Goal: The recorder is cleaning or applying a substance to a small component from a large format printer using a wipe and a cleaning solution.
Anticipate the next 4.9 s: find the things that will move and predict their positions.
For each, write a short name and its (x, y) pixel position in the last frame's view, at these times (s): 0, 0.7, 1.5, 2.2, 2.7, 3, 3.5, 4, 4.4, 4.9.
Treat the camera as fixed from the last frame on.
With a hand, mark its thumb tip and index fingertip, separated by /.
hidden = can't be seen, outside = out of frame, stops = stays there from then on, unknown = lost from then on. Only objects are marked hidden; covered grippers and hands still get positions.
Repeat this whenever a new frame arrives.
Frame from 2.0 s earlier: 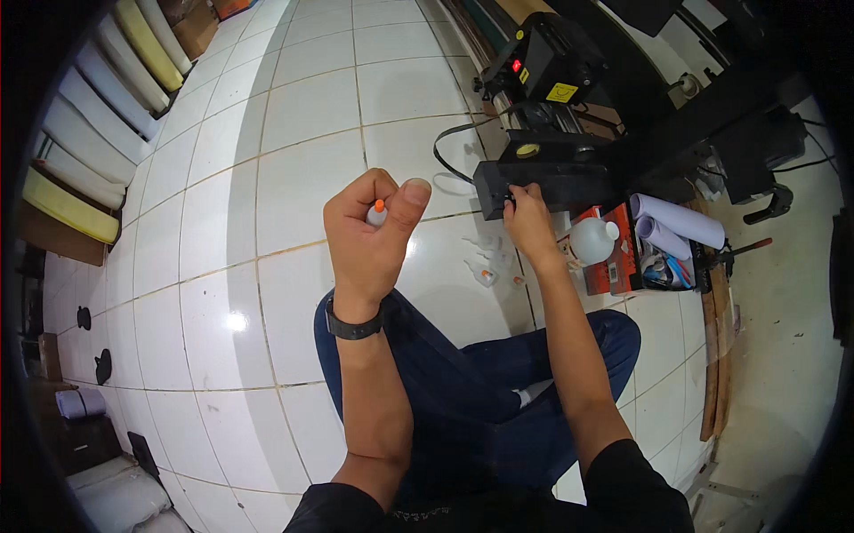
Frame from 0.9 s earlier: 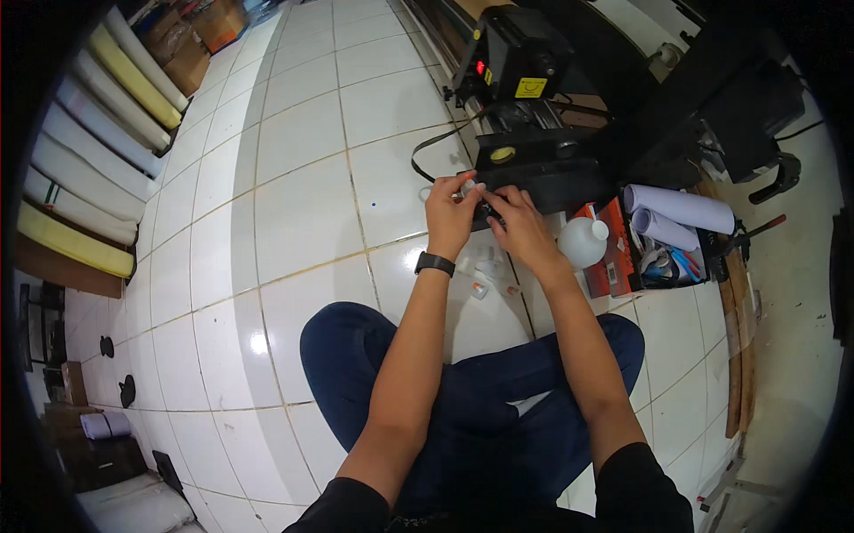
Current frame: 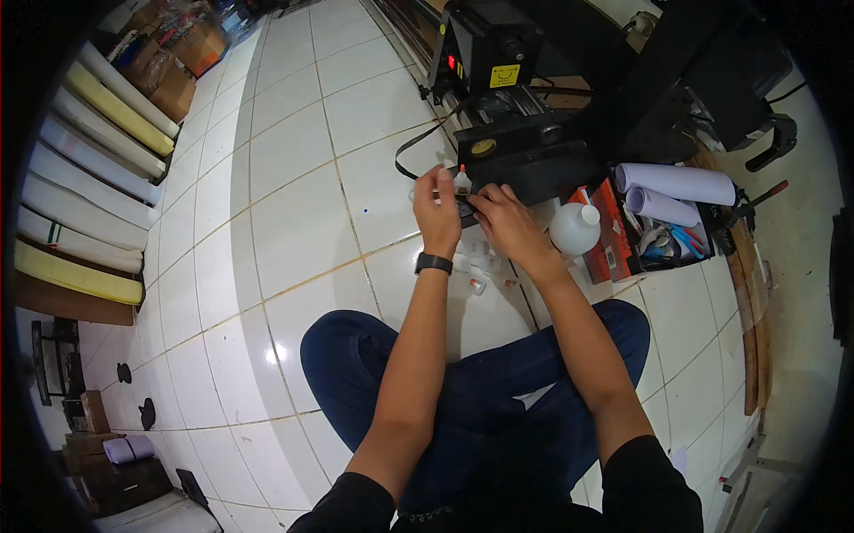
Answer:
crumpled white wipes and scraps: (480, 266) (480, 266) (480, 266) (480, 266) (480, 266) (475, 268) (465, 268) (452, 265) (466, 260) (486, 247)
left hand: (443, 172)/(443, 167) (454, 213)/(469, 210) (449, 217)/(467, 212) (445, 214)/(460, 212) (416, 210)/(428, 217) (409, 204)/(422, 205) (392, 184)/(389, 168) (370, 179)/(368, 153) (255, 270)/(251, 243) (237, 418)/(230, 408)
right hand: (483, 215)/(474, 198) (480, 221)/(470, 209) (486, 216)/(473, 201) (477, 226)/(462, 208) (503, 289)/(495, 249) (511, 278)/(508, 257) (486, 276)/(487, 260) (469, 282)/(472, 265) (467, 261)/(470, 243) (488, 258)/(497, 225)

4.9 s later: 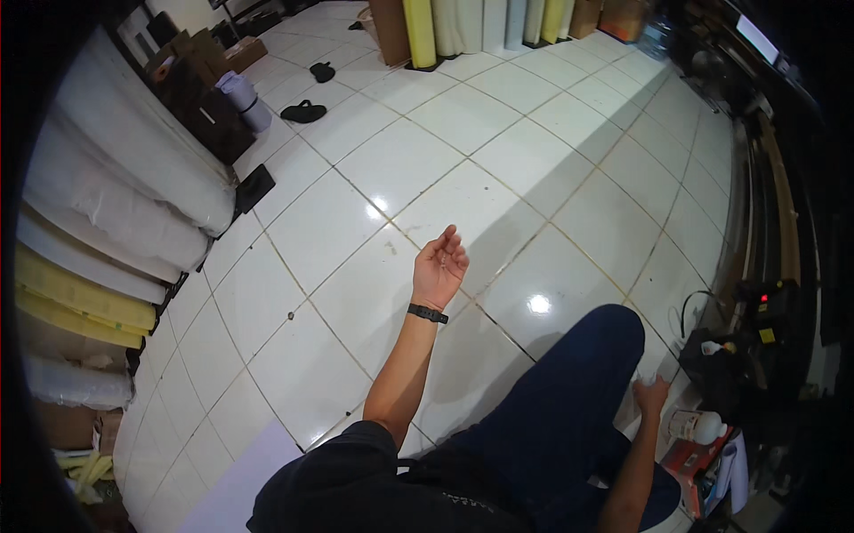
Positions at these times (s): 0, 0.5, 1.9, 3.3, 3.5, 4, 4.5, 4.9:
crumpled white wipes and scraps: (647, 378) hidden (382, 96) (380, 110) (380, 111) (380, 100) (371, 17) (371, 17)
left hand: (440, 239)/(450, 228) (346, 211)/(354, 223) (337, 240)/(345, 251) (295, 102)/(313, 94) (299, 101)/(317, 94) (340, 130)/(318, 128) stops
right hand: (639, 384)/(659, 377) (680, 358)/(679, 359) (374, 101)/(379, 97) (372, 111)/(375, 105) (373, 112)/(375, 106) (370, 98)/(373, 93) (365, 7)/(393, 5) (367, 55)/(368, 53)

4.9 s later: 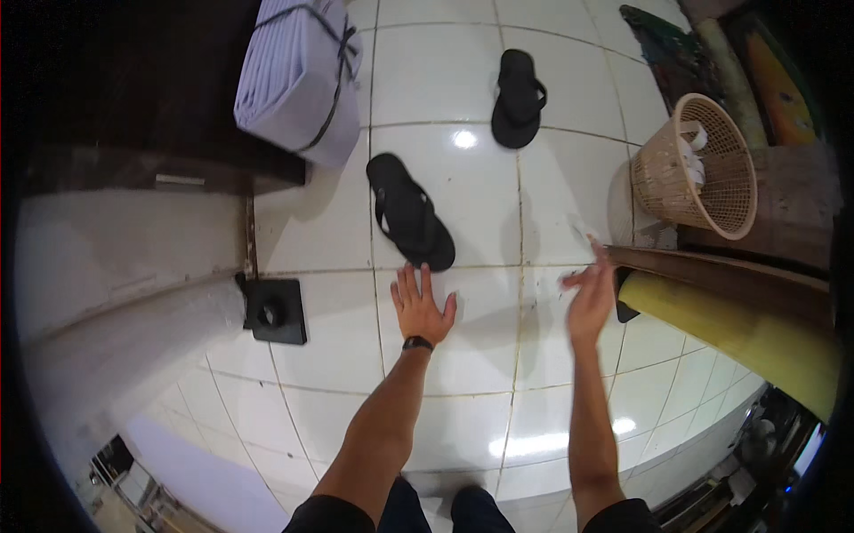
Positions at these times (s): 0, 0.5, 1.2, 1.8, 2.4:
right hand: (591, 266)/(600, 242) (524, 269)/(541, 255) (543, 357)/(550, 334) (518, 390)/(525, 371) (467, 475)/(465, 456)

